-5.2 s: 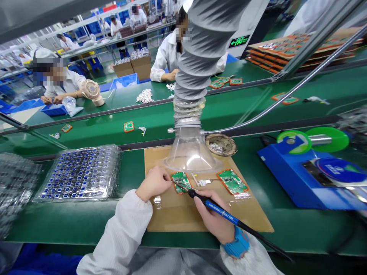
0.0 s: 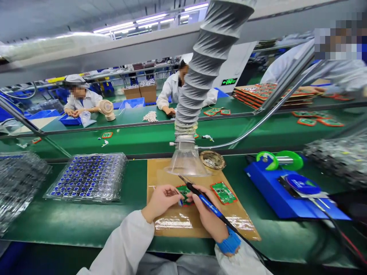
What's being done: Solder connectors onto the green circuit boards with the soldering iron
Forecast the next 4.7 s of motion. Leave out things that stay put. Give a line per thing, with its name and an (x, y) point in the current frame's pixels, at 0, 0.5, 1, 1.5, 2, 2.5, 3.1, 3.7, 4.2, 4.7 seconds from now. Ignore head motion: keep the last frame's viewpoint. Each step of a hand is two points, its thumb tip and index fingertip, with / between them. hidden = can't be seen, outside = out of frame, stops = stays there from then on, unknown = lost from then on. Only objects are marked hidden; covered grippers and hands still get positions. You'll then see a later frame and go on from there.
blue soldering iron: (208, 202) (206, 204) (207, 204) (211, 203) (222, 210) (219, 215) (216, 216) (218, 218) (243, 213) (247, 198)
green circuit board with orange rim: (184, 194) (184, 191) (184, 191) (184, 191) (186, 192) (187, 191) (187, 188) (188, 186) stops
small blue connector component: (181, 202) (183, 196) (185, 196) (185, 194) (178, 190) (178, 192) (178, 192) (178, 192) hidden hidden
left hand: (185, 196)/(181, 197) (188, 200)/(183, 203) (187, 196)/(184, 200) (186, 195)/(184, 198) (176, 192)/(177, 197) (175, 194)/(176, 198) (175, 195)/(176, 198) (175, 195)/(175, 198) (175, 194)/(175, 198) (171, 192)/(170, 194)
right hand: (193, 194)/(192, 187) (186, 195)/(189, 189) (189, 194)/(192, 189) (190, 192)/(193, 187) (206, 201)/(206, 196) (204, 207)/(203, 205) (202, 205)/(202, 206) (202, 207)/(202, 207) (226, 200)/(226, 201) (230, 188)/(234, 181)

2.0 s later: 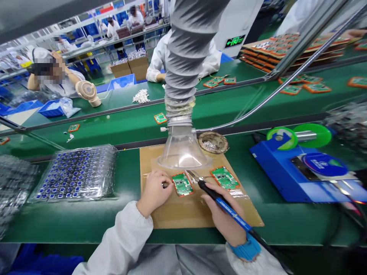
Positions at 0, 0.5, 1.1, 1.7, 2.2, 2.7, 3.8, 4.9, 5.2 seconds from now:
blue soldering iron: (221, 203) (218, 209) (215, 210) (217, 213) (246, 206) (252, 188) (245, 194) (189, 209) (188, 207)
green circuit board with orange rim: (182, 184) (182, 184) (181, 182) (181, 181) (180, 181) (176, 187) (100, 131) stops
green circuit board with orange rim: (161, 118) (161, 118) (161, 118) (161, 118) (161, 118) (161, 118) (136, 124) (174, 193) (175, 191)
left hand: (171, 184)/(172, 189) (170, 186)/(171, 191) (170, 186)/(170, 190) (170, 186)/(170, 190) (170, 186)/(170, 190) (165, 185)/(164, 187) (132, 139)/(131, 137) (83, 162)/(85, 158) (83, 160)/(84, 161)
right hand: (203, 194)/(204, 187) (201, 200)/(201, 197) (198, 199)/(199, 199) (199, 201)/(199, 201) (227, 191)/(226, 192) (232, 177)/(237, 168) (228, 185)/(229, 175) (179, 206)/(177, 190) (178, 202)/(176, 188)

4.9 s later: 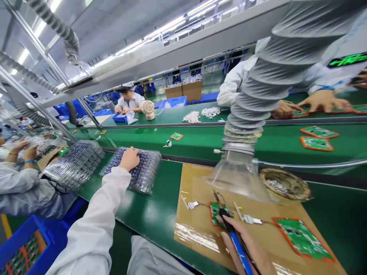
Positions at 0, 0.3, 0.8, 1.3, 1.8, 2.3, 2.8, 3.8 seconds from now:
blue soldering iron: (235, 241) (234, 240) (242, 242) (252, 238) (259, 240) (261, 241) (256, 242) (274, 255)
small blue connector component: hidden (139, 153) (182, 189) (214, 229) (211, 223) (221, 219) (214, 210) (211, 208)
left hand: (137, 156)/(139, 154) (137, 155)/(138, 156) (178, 183)/(175, 186) (226, 221)/(221, 225) (223, 223)/(225, 232) (222, 218)/(223, 226) (215, 212)/(215, 218) (208, 207)/(208, 214)
right hand: (223, 232)/(222, 215) (222, 227)/(221, 212) (229, 228)/(230, 214) (226, 220)/(233, 211) (230, 220)/(234, 214) (230, 218)/(234, 213) (232, 221)/(236, 214) (246, 231)/(245, 231)

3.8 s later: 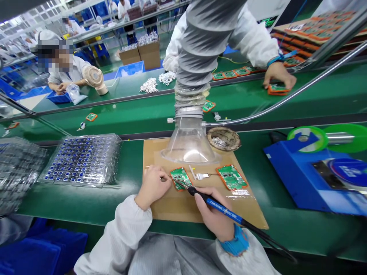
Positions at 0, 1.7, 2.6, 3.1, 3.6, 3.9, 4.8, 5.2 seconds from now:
blue soldering iron: (215, 205) (221, 208) (256, 203) (239, 206) (239, 208) (240, 209) (176, 203) (175, 209)
green circuit board with orange rim: (181, 178) (180, 179) (153, 189) (124, 114) (69, 121) stops
green circuit board with orange rim: (208, 106) (208, 106) (208, 106) (208, 106) (155, 114) (144, 175) (161, 187) (164, 184)
left hand: (168, 179)/(168, 186) (168, 179)/(168, 185) (156, 173)/(152, 176) (142, 116)/(140, 114) (153, 121)/(152, 125) (142, 162)/(137, 168) (85, 153)/(90, 151) (84, 150)/(86, 153)
right hand: (196, 193)/(195, 192) (202, 196)/(202, 194) (235, 189)/(241, 178) (226, 197)/(228, 189) unknown

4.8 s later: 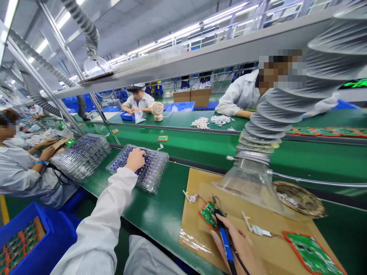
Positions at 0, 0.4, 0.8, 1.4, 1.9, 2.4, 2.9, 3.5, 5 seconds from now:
blue soldering iron: (225, 241) (225, 245) (234, 247) (262, 256) (266, 243) (262, 242) (293, 270) (277, 264) outside
green circuit board with orange rim: (210, 214) (214, 212) (219, 211) (226, 215) (226, 215) (226, 215) (227, 216) (228, 216) (232, 214)
small blue connector component: hidden hidden (178, 188) (221, 225) (213, 220) (207, 212) (212, 211) stops
left hand: (143, 157)/(146, 157) (144, 154)/(145, 157) (174, 184)/(172, 188) (221, 224)/(218, 230) (225, 222)/(225, 230) (222, 216)/(222, 223) (211, 213)/(211, 219) stops
right hand: (214, 232)/(215, 216) (215, 235)/(215, 218) (223, 236)/(222, 219) (234, 233)/(240, 223) (236, 223)/(243, 218) (235, 220)/(241, 217) (267, 249)/(265, 245) (252, 243)/(251, 240) (307, 257)/(304, 257)

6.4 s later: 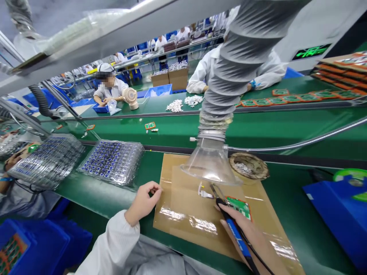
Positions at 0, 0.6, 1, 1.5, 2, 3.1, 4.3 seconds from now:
blue soldering iron: (246, 233) (212, 227) (205, 226) (211, 224) (221, 228) (228, 226) (243, 233)
green circuit board with orange rim: (227, 204) (204, 203) (196, 199) (196, 197) (202, 198) (206, 194) (204, 195)
small blue connector component: hidden hidden hidden (120, 155) (179, 208) (199, 205) (193, 191)
left hand: (161, 188)/(162, 191) (107, 173)/(112, 177) (113, 156)/(115, 155) (118, 158)/(119, 161) (179, 204)/(173, 208) (198, 204)/(199, 208) (191, 192)/(191, 197)

